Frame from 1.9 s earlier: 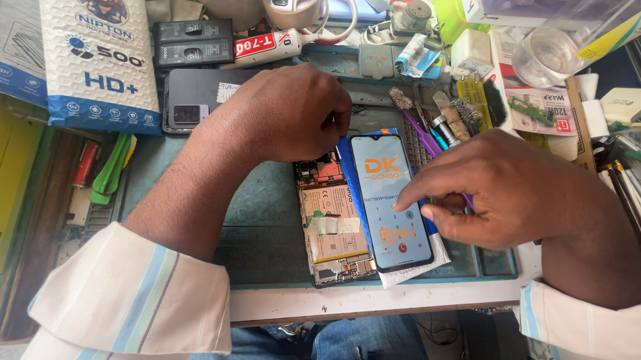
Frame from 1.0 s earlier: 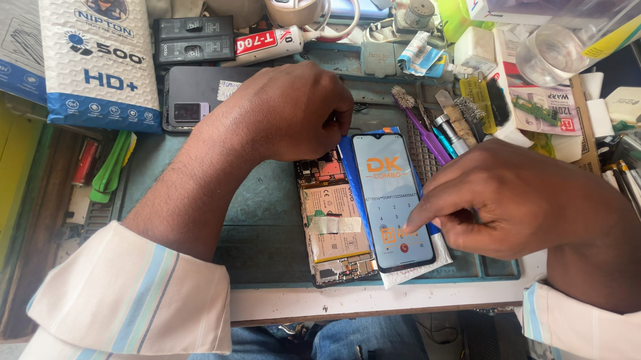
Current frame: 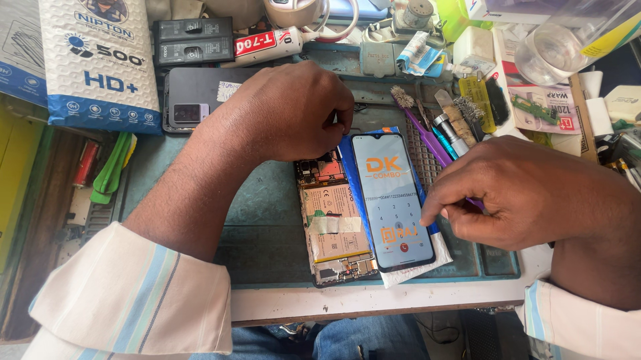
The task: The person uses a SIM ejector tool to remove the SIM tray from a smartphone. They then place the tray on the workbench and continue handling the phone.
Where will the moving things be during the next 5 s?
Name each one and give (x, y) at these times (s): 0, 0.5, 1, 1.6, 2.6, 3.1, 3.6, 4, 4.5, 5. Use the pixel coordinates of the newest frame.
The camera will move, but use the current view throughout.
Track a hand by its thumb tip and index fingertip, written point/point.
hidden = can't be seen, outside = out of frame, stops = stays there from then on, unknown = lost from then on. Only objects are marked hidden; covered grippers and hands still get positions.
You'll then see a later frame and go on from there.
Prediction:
left hand: (334, 133)/(335, 133) (341, 114)/(342, 115) (344, 117)/(343, 119) (321, 123)/(324, 125) (366, 136)/(368, 137) (356, 140)/(360, 140) (353, 140)/(357, 140) (359, 141)/(361, 141) (360, 145)/(362, 144) (364, 137)/(366, 137)
right hand: (460, 222)/(433, 229) (457, 208)/(430, 214) (460, 204)/(433, 212) (423, 222)/(450, 201) (461, 236)/(487, 215) (443, 235)/(438, 216) (457, 239)/(435, 236) (465, 234)/(443, 231) (472, 233)/(482, 221) (452, 231)/(481, 211)

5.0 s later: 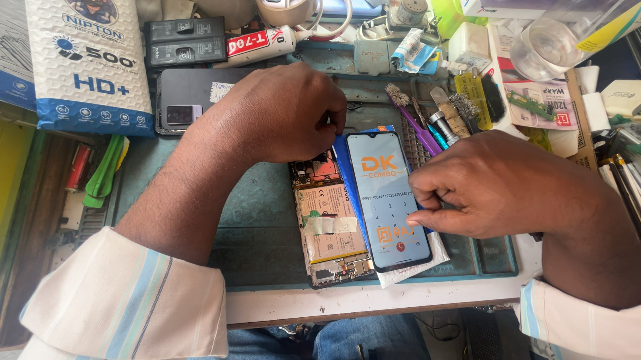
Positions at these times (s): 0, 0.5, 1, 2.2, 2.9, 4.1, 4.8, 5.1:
left hand: (324, 132)/(327, 131) (326, 131)/(329, 130) (332, 130)/(334, 130) (341, 122)/(341, 128) (346, 121)/(346, 123) (353, 116)/(354, 120) (350, 121)/(355, 120) (352, 123)/(356, 126)
right hand: (415, 227)/(444, 207) (421, 221)/(410, 210) (430, 243)/(405, 240) (431, 230)/(471, 211) (449, 235)/(473, 205) (455, 189)/(494, 179) (456, 190)/(487, 181) (451, 197)/(495, 187)

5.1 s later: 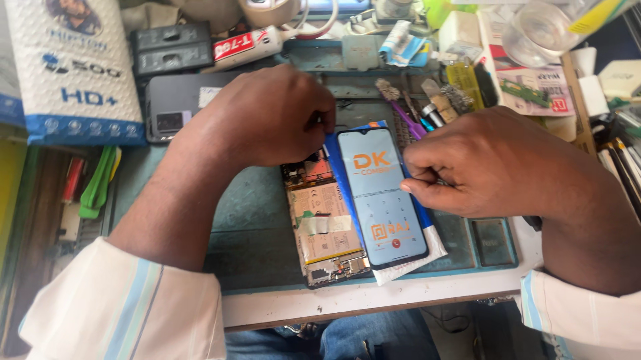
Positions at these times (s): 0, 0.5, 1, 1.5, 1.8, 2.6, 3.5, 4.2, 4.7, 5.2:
left hand: (313, 127)/(318, 130) (307, 134)/(312, 135) (305, 137)/(312, 134) (309, 135)/(308, 136) (301, 135)/(310, 134) (308, 132)/(309, 134) (302, 132)/(311, 134) (307, 133)/(312, 134) (301, 132)/(310, 134) (301, 134)/(310, 136)
right hand: (406, 190)/(443, 179) (401, 194)/(432, 184) (394, 200)/(425, 189) (399, 202)/(421, 184) (399, 206)/(400, 188) (407, 217)/(368, 205) (405, 216)/(371, 204) (402, 216)/(370, 202) (403, 214)/(376, 204) (403, 211)/(381, 205)

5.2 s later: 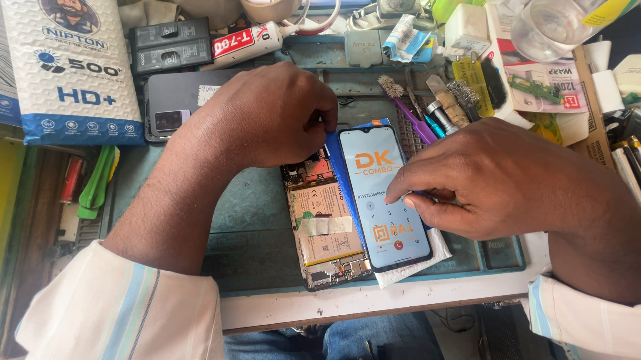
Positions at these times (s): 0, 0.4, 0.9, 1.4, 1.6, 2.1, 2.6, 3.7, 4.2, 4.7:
right hand: (416, 206)/(394, 199) (417, 210)/(393, 201) (430, 204)/(411, 198) (416, 214)/(380, 207) (415, 217)/(382, 212) (423, 215)/(403, 214) (439, 212)/(421, 207) (433, 218)/(409, 218) (441, 214)/(415, 217) (450, 219)/(420, 223)

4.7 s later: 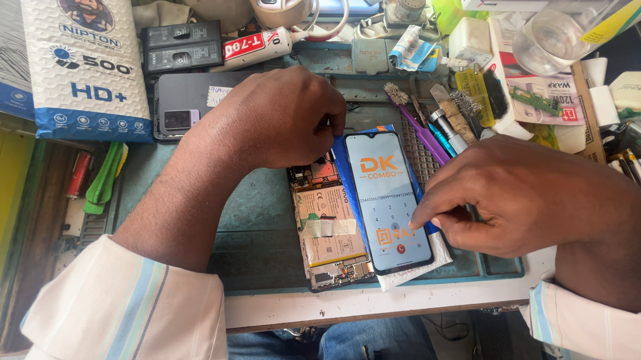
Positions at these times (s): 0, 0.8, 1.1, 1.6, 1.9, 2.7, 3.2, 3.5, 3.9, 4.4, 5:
right hand: (450, 228)/(420, 231) (435, 200)/(410, 192) (440, 196)/(424, 187) (437, 198)/(419, 187) (433, 212)/(403, 212) (436, 243)/(413, 240) (447, 240)/(424, 238) (449, 228)/(429, 225) (427, 217)/(394, 204) (424, 224)/(387, 207) (430, 218)/(404, 207)

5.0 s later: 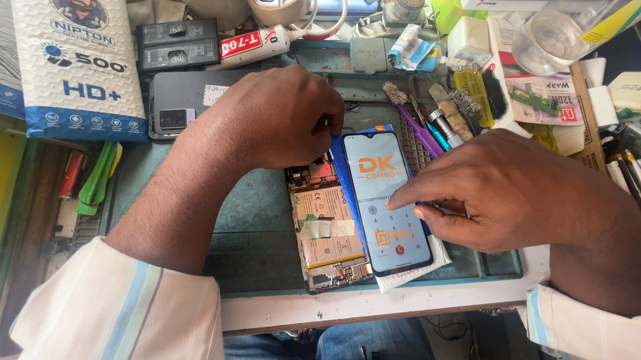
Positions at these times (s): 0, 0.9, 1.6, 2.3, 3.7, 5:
right hand: (427, 216)/(401, 206) (427, 215)/(412, 203) (420, 221)/(396, 206) (427, 230)/(395, 219) (436, 226)/(425, 220) (428, 222)/(446, 215)

